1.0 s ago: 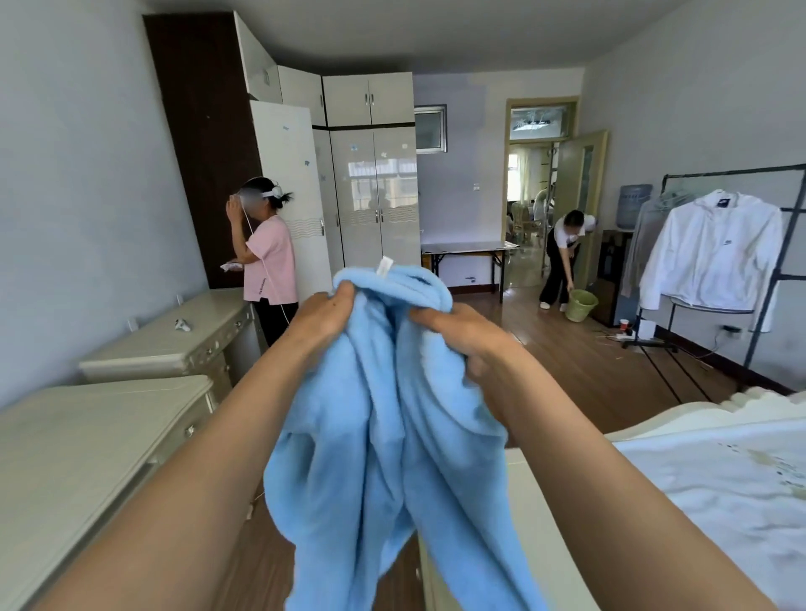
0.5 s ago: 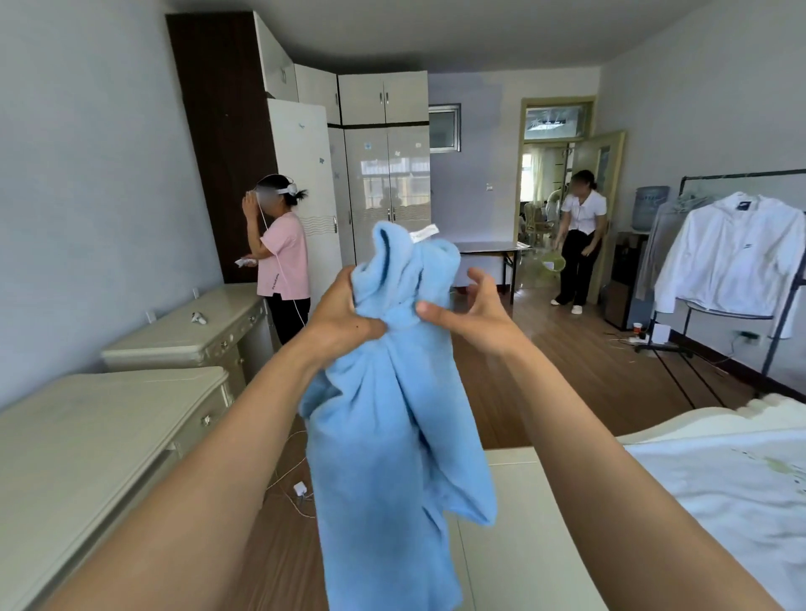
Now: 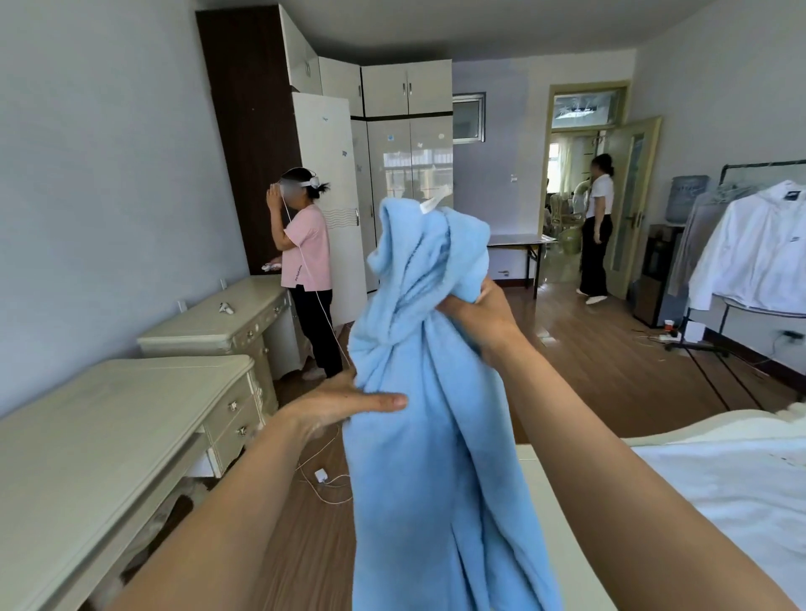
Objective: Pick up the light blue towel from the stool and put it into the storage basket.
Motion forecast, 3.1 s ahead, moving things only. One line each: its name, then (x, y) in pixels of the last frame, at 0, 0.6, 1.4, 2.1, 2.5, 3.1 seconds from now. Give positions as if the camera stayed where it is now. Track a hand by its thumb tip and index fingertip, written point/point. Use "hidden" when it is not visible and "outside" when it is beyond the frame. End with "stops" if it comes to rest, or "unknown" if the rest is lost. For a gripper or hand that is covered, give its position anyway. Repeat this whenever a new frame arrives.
light blue fleece towel: (435, 403) (400, 348) (160, 396) hidden hidden hidden
left hand: (407, 404)/(401, 383) (437, 325)/(397, 255) (108, 335)/(149, 312) unknown
right hand: (425, 291)/(432, 274) (390, 264)/(388, 258) (211, 439)/(233, 386) unknown

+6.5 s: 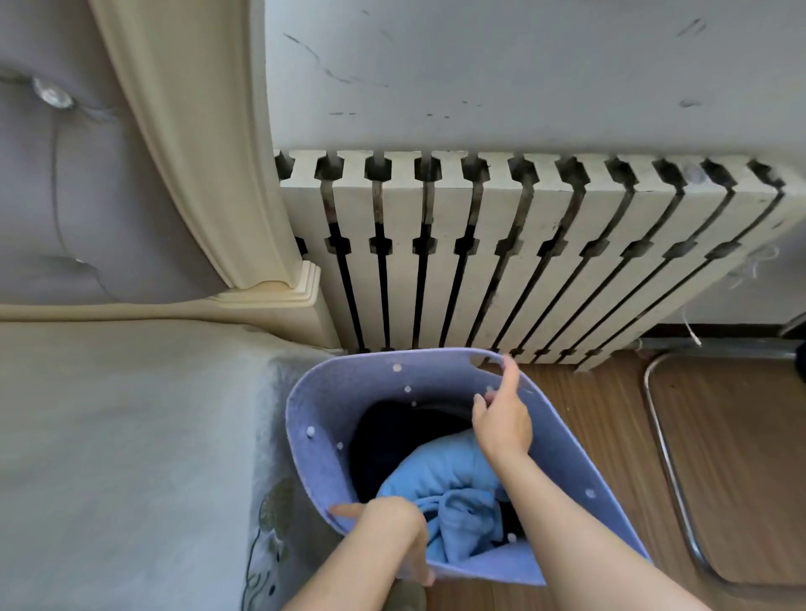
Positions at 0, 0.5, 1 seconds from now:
lavender felt storage basket: (447, 469) (424, 444) (428, 417)
right hand: (483, 395)/(508, 357) (515, 328)/(505, 319) (505, 309)/(506, 304)

